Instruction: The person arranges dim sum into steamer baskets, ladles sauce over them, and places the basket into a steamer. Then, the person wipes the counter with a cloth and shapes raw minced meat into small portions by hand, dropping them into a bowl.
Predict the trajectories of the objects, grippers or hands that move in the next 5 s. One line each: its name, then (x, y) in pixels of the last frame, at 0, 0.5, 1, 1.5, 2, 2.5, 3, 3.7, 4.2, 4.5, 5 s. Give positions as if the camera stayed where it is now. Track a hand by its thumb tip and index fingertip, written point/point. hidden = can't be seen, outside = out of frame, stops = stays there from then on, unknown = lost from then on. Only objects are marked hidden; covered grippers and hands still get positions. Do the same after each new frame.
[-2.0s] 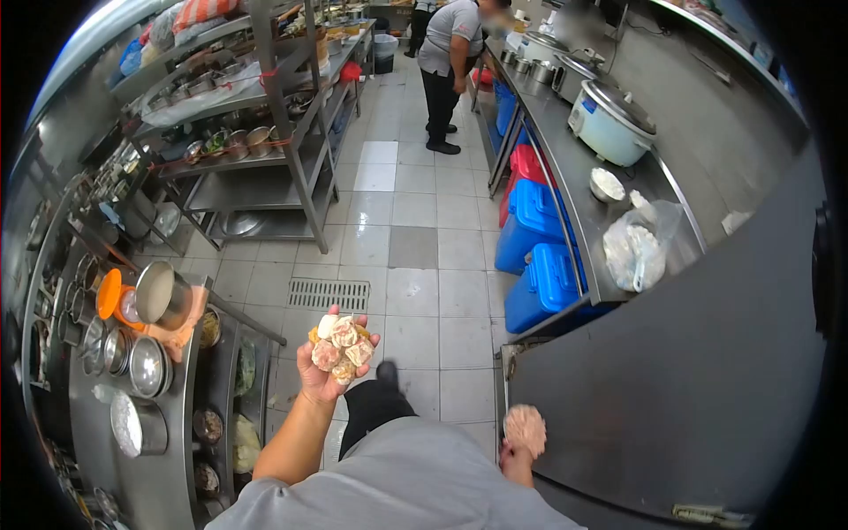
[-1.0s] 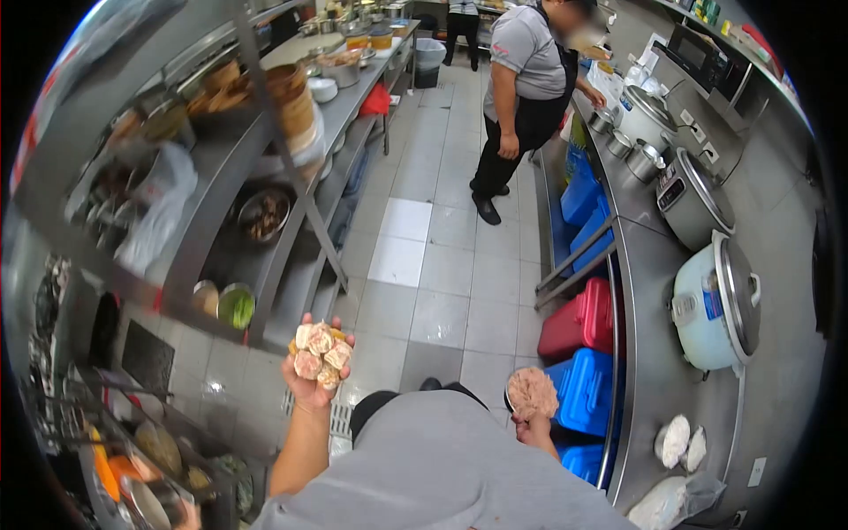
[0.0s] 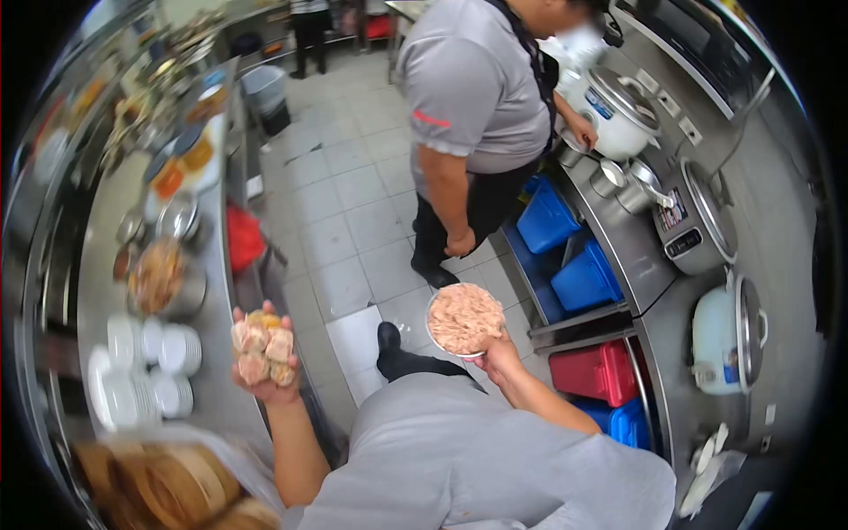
metal bowl of minced meat: (465, 319) (348, 170) (329, 115) (297, 79) (238, 71) (208, 90) (201, 89) stops
bunch of pale pork dumplings: (264, 350) (228, 162) (217, 74) (210, 76) (195, 98) (199, 97) (201, 85) stops
golden bean curd rolls: hidden hidden (220, 98) (203, 108) (192, 126) (194, 127) (196, 110) (213, 103) stops
left hand: (233, 366)/(236, 308) (213, 176)/(226, 154) (206, 82)/(220, 71) (199, 86)/(201, 86) (193, 101)/(188, 109) (196, 104)/(191, 109) (200, 90)/(193, 94) (216, 85)/(210, 90) (207, 90)/(200, 94) (205, 99)/(203, 101) (203, 102)/(202, 106)
right hand: (483, 336)/(488, 316) (358, 179)/(365, 170) (335, 124)/(339, 125) (306, 81)/(305, 83) (249, 68)/(247, 71) (217, 83)/(214, 87) (218, 85)/(216, 93) (225, 85)/(222, 86) stops

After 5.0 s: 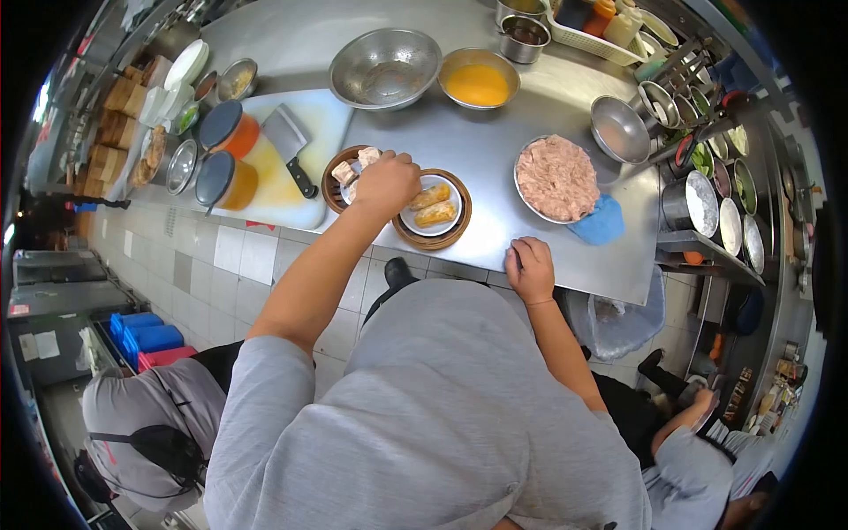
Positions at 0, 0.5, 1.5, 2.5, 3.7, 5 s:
bunch of pale pork dumplings: (355, 168) (355, 168) (355, 168) (355, 168) (320, 183) (311, 173)
left hand: (413, 178)/(408, 176) (422, 178)/(417, 171) (409, 153)/(414, 136) (427, 199)/(413, 150) (275, 227)/(260, 208) (272, 213)/(261, 195)
right hand: (512, 248)/(515, 240) (512, 249)/(516, 241) (513, 249)/(517, 241) (511, 248)/(513, 240) (371, 177)/(351, 158) (348, 173)/(347, 154)

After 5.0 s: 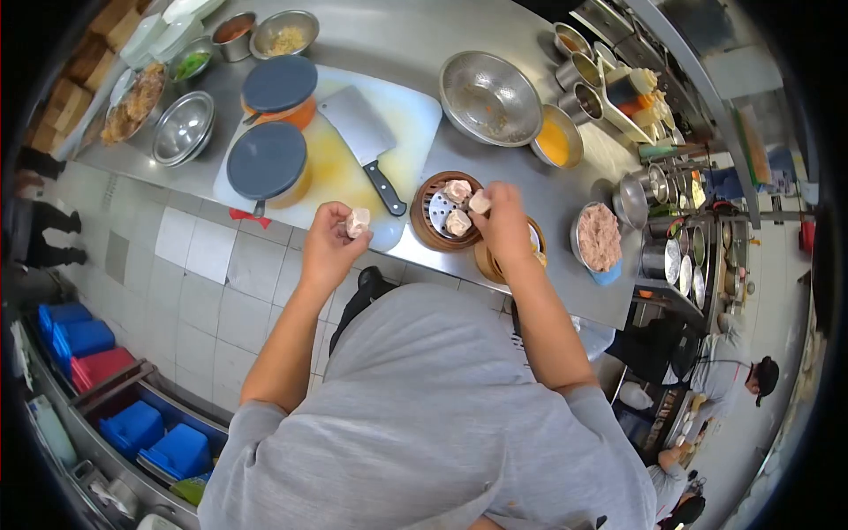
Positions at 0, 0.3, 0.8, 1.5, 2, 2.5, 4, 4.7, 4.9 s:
bunch of pale pork dumplings: (462, 205) (458, 208) (458, 204) (458, 208) (464, 208) (468, 210) (482, 213) stops
light bamboo steamer with white dish: (513, 252) (513, 252) (513, 252) (513, 252) (513, 252) (513, 252) (520, 246) (529, 245) (529, 245)
left hand: (367, 231)/(349, 203) (398, 228)/(387, 201) (418, 225)/(417, 190) (428, 225)/(430, 191) (437, 215)/(453, 189) (443, 219)/(469, 182) (516, 264)/(504, 241) (546, 259)/(546, 213) (549, 260)/(546, 214)
right hand: (474, 208)/(481, 189) (469, 223)/(472, 209) (438, 231)/(453, 215) (467, 227)/(475, 209) (465, 235)/(474, 226) (490, 225)/(490, 210) (607, 279)/(616, 264) stops

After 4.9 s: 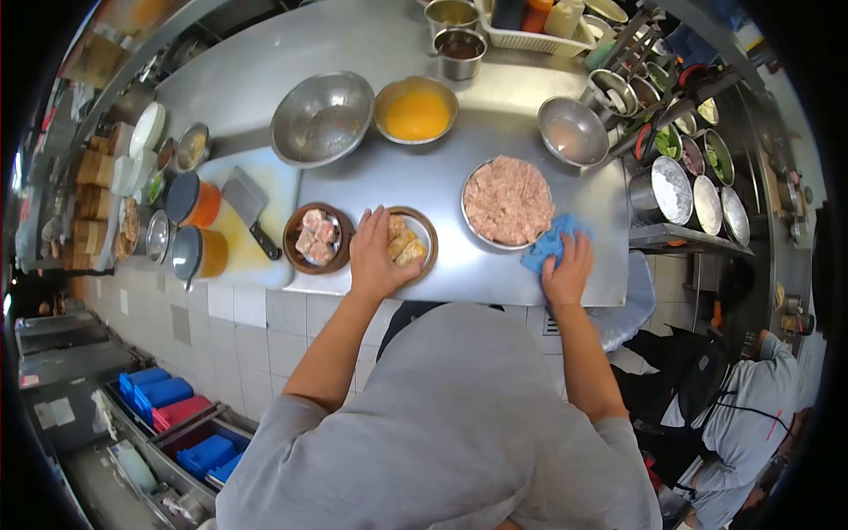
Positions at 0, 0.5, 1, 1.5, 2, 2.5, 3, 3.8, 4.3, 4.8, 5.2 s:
golden bean curd rolls: (404, 241) (451, 221) (482, 225) stops
light bamboo steamer with white dish: (401, 244) (445, 222) (479, 227) stops
small steel pot of brown sauce: (458, 53) (458, 53) (458, 53) (486, 81) (483, 147) stops
small metal ladle: hidden (440, 49) (450, 83) (459, 118) (466, 151) (476, 138) (459, 139) (435, 169) (460, 224) (474, 199) (472, 194)
blue cloth: (554, 242) (547, 261) (549, 259) (550, 259) (553, 263) (553, 269) stops
left hand: (416, 256)/(386, 209) (457, 238)/(450, 180) (461, 42)/(444, 29) (461, 68)/(459, 66) (463, 143)/(458, 125) (485, 126)/(472, 135) (459, 123)/(461, 132) (391, 137)/(406, 148) (421, 189)/(433, 200) (448, 182)/(456, 187) (461, 183)/(460, 182)
right hand: (551, 254)/(561, 234) (546, 269)/(562, 253) (552, 271)/(570, 256) stops

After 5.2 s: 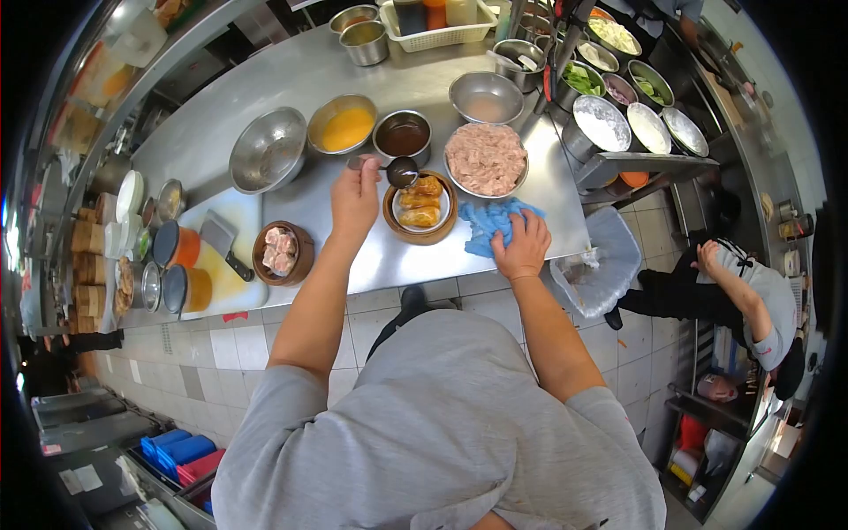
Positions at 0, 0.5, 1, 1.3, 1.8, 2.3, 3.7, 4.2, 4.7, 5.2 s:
bunch of pale pork dumplings: (278, 250) (278, 250) (278, 250) (278, 250) (278, 250) (278, 250) (278, 250) (320, 223) (418, 189) (419, 195)
dark bamboo steamer with perforated liner: (282, 253) (282, 253) (282, 253) (282, 253) (282, 253) (282, 253) (282, 252) (327, 227) (417, 195) (420, 199)
small metal ladle: (395, 171) (396, 178) (387, 130) (388, 135) (379, 160) (385, 185) (390, 159) stops
left hand: (375, 159)/(378, 161) (389, 200)/(390, 195) (361, 124)/(367, 127) (372, 119)/(377, 124) (330, 142)/(343, 148) (348, 183)/(359, 183) (254, 245)/(249, 243) (293, 232)/(291, 236) (383, 189)/(376, 192) (393, 190)/(399, 173)

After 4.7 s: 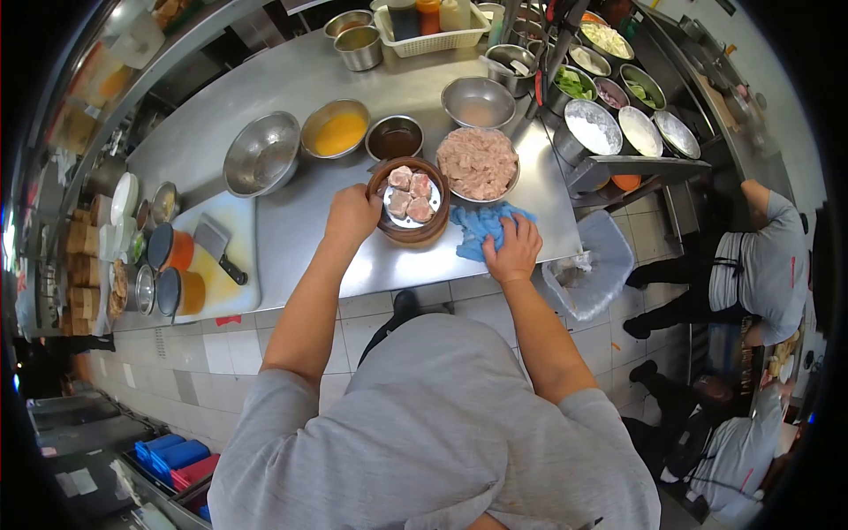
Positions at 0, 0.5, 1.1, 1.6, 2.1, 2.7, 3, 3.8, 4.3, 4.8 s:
bunch of pale pork dumplings: (409, 193) (410, 199) (405, 240) (366, 276) (390, 288) (635, 314) (675, 314) (727, 245) (737, 220) (735, 177)
dark bamboo steamer with perforated liner: (408, 199) (411, 203) (406, 246) (366, 278) (393, 290) (646, 317) (685, 316) (735, 243) (746, 220) (743, 173)
light bamboo steamer with white dish: (415, 228) (414, 228) (408, 268) hidden hidden hidden hidden hidden hidden hidden
left hand: (374, 193)/(368, 196) (384, 195)/(391, 178) (378, 253)/(374, 230) (335, 294)/(361, 281) (367, 282)/(391, 275) (636, 292)/(647, 295) (675, 289)/(682, 292) (723, 225)/(726, 226) (733, 202)/(734, 205) (726, 155)/(729, 162)
right hand: (490, 234)/(503, 216) (491, 234)/(504, 216) (447, 252)/(447, 231) (403, 277)/(402, 253) (556, 307)/(556, 303) (628, 405)/(632, 400) (681, 357)/(683, 347) (730, 281)/(736, 261) (735, 275)/(746, 256) (746, 225)/(744, 218)

